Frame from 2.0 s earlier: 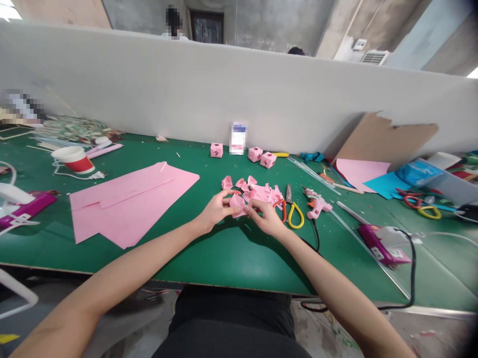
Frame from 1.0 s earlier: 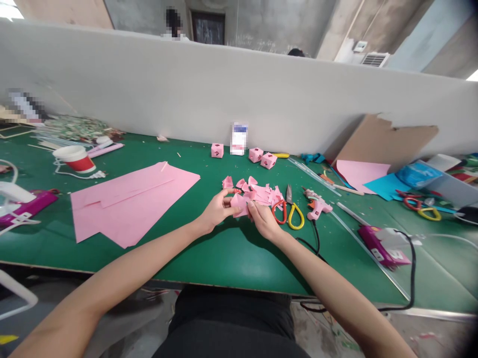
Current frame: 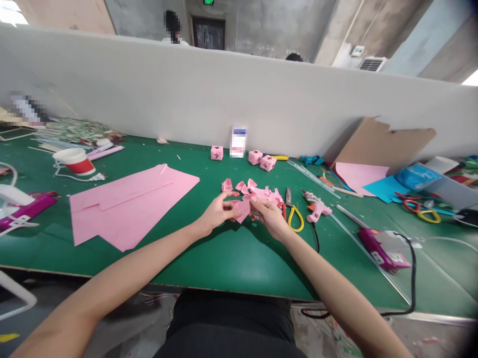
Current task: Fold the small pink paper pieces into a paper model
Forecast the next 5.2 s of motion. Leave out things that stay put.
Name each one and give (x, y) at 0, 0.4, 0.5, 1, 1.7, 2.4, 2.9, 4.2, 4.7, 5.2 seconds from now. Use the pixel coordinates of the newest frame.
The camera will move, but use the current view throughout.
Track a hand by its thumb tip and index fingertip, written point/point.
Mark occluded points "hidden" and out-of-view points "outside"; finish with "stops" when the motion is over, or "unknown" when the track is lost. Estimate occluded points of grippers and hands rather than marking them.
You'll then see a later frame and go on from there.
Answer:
right hand: (252, 198)/(248, 207) (248, 204)/(248, 211) (246, 207)/(246, 211) (244, 212)/(243, 213) (246, 211)/(244, 212) (245, 211)/(245, 211) (245, 210)/(247, 212) (246, 209)/(251, 214) (247, 206)/(250, 214) (242, 211)/(248, 221)

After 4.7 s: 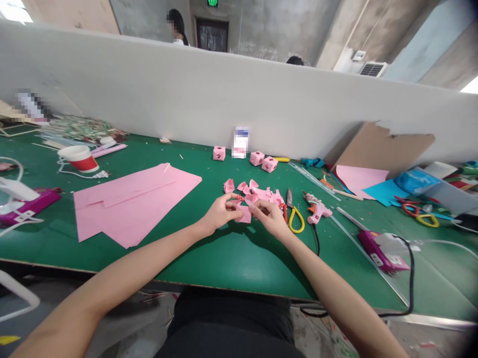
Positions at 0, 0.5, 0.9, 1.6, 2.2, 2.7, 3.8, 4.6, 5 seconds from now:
small folded pink paper piece: (244, 213) (242, 210) (241, 209) (240, 206) (239, 212) (242, 205) (242, 203) (245, 207) (245, 205)
left hand: (244, 214)/(242, 201) (242, 211)/(240, 199) (242, 209)/(238, 198) (242, 205)/(236, 195) (244, 207)/(236, 193) (241, 209)/(241, 192) (239, 200)/(236, 191) (242, 204)/(237, 191) (243, 203)/(239, 190)
right hand: (250, 206)/(251, 214) (244, 211)/(250, 222) (244, 210)/(249, 221) (245, 212)/(248, 218) (244, 211)/(245, 218) (249, 206)/(251, 213) (247, 208)/(246, 207) (256, 202)/(253, 197) (245, 209)/(244, 198)

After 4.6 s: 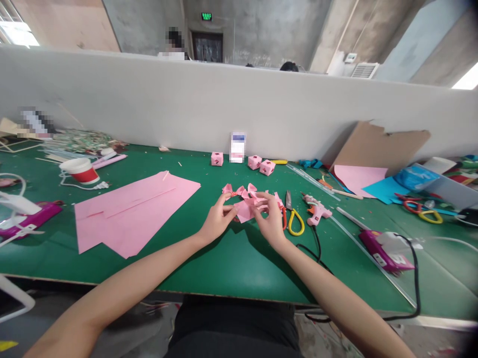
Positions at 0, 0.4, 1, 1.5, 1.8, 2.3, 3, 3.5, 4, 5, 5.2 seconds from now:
right hand: (254, 205)/(251, 201) (243, 213)/(242, 203) (243, 216)/(241, 205) (245, 215)/(243, 205) (248, 212)/(244, 209) (246, 214)/(242, 205) (246, 213)/(243, 210) (246, 213)/(244, 208) (247, 214)/(245, 204) (244, 216)/(242, 204) (244, 217)/(242, 204)

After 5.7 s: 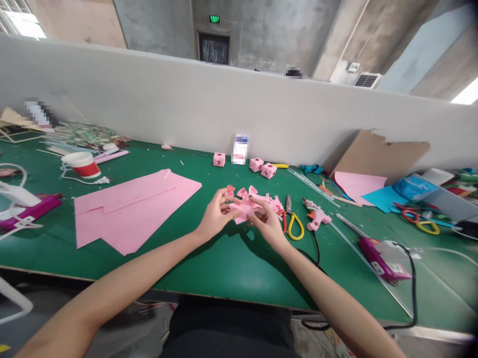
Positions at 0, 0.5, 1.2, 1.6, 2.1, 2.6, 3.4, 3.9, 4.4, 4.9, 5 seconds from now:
left hand: (241, 211)/(233, 192) (239, 210)/(235, 196) (239, 213)/(239, 199) (240, 215)/(243, 203) (239, 216)/(245, 206) (243, 217)/(240, 197) (242, 212)/(239, 200) (242, 207)/(240, 202) stops
right hand: (248, 214)/(248, 200) (246, 213)/(248, 209) (247, 214)/(243, 213) (243, 217)/(244, 210) (243, 218)/(240, 215) (244, 216)/(238, 214) (246, 215)/(244, 216) (247, 214)/(247, 215) (244, 218)/(241, 220) stops

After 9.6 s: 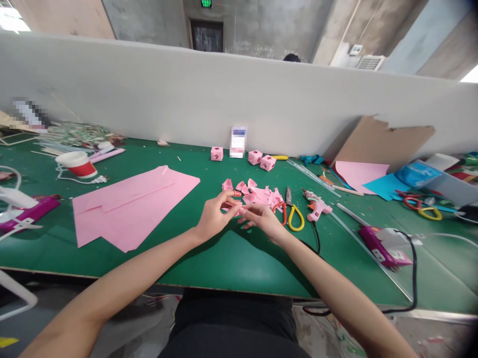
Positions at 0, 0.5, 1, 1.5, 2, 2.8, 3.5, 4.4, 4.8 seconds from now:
left hand: (241, 206)/(238, 197) (243, 213)/(248, 204) (247, 216)/(247, 202) (240, 211)/(244, 204) (236, 210)/(242, 200) (238, 212)/(245, 204) (239, 212)/(246, 205) (242, 210)/(246, 203) (242, 209)/(245, 199)
right hand: (241, 212)/(238, 211) (245, 210)/(245, 210) (245, 209)/(245, 210) (240, 213)/(239, 214) (240, 216)/(237, 211) (245, 209)/(244, 215) (241, 214)/(243, 219) (244, 215)/(247, 220) (246, 213)/(250, 220)

